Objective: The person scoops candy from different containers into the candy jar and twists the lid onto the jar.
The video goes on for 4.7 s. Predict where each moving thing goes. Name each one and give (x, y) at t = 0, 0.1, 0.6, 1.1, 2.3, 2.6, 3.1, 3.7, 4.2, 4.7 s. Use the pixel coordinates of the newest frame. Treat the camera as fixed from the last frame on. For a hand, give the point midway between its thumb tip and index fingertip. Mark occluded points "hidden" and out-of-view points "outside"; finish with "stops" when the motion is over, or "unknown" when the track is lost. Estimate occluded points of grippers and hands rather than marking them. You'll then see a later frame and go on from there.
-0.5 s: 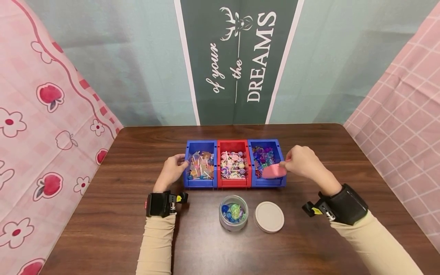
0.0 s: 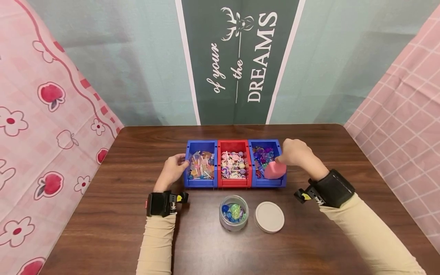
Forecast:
right hand: (288, 161) (287, 160) (284, 161) (283, 163) (288, 174) (288, 177) (288, 177) (282, 181) stops

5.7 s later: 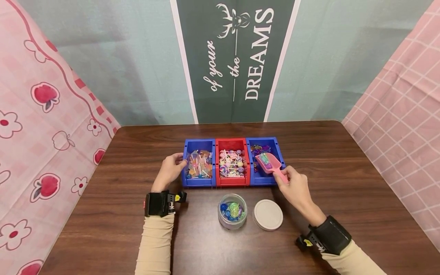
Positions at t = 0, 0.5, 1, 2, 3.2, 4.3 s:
pink plastic scoop: (271, 164) (271, 164) (271, 164) (274, 168) (260, 198) (256, 199)
right hand: (284, 177) (285, 176) (287, 174) (293, 176) (279, 202) (273, 202)

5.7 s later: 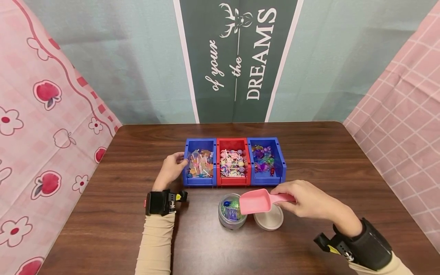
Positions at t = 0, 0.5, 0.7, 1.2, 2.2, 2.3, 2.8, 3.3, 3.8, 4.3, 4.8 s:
pink plastic scoop: (260, 201) (265, 197) (269, 194) (276, 182) (272, 171) (272, 171) (272, 171) (272, 170) (269, 170) stops
right hand: (280, 204) (284, 201) (287, 198) (295, 186) (289, 171) (287, 171) (284, 166) (279, 163) (277, 167) (276, 171) (280, 175)

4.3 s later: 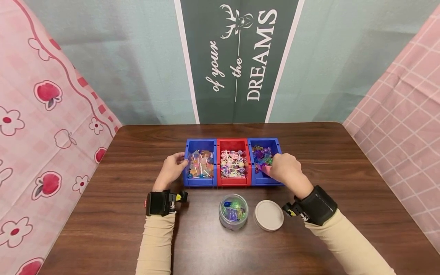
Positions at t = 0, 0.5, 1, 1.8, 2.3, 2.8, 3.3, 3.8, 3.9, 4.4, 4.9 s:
right hand: (276, 171) (281, 176) (281, 173) (280, 177) (281, 178) (283, 175) (281, 173) (283, 175) stops

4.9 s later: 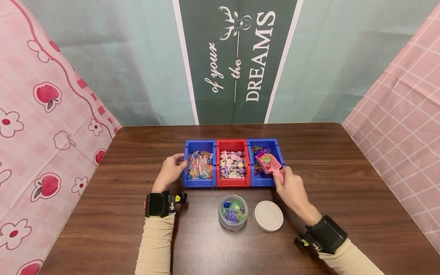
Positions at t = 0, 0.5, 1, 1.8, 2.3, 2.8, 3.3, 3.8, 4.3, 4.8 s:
pink plastic scoop: (271, 164) (271, 164) (273, 164) (267, 178) (259, 195) (258, 200) stops
right hand: (284, 176) (286, 175) (290, 175) (286, 187) (278, 201) (276, 206) stops

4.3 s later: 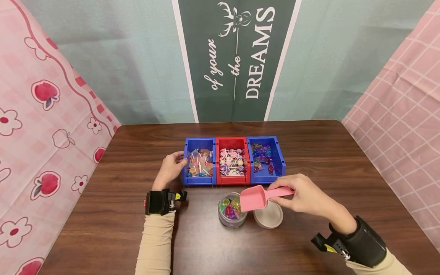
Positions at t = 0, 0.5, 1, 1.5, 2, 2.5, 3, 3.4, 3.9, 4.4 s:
pink plastic scoop: (258, 197) (258, 198) (258, 199) (261, 192) (270, 181) (275, 172) (274, 170) (269, 170) stops
right hand: (277, 200) (278, 202) (278, 202) (281, 196) (288, 186) (292, 176) (290, 174) (285, 173) (283, 170) (281, 171)

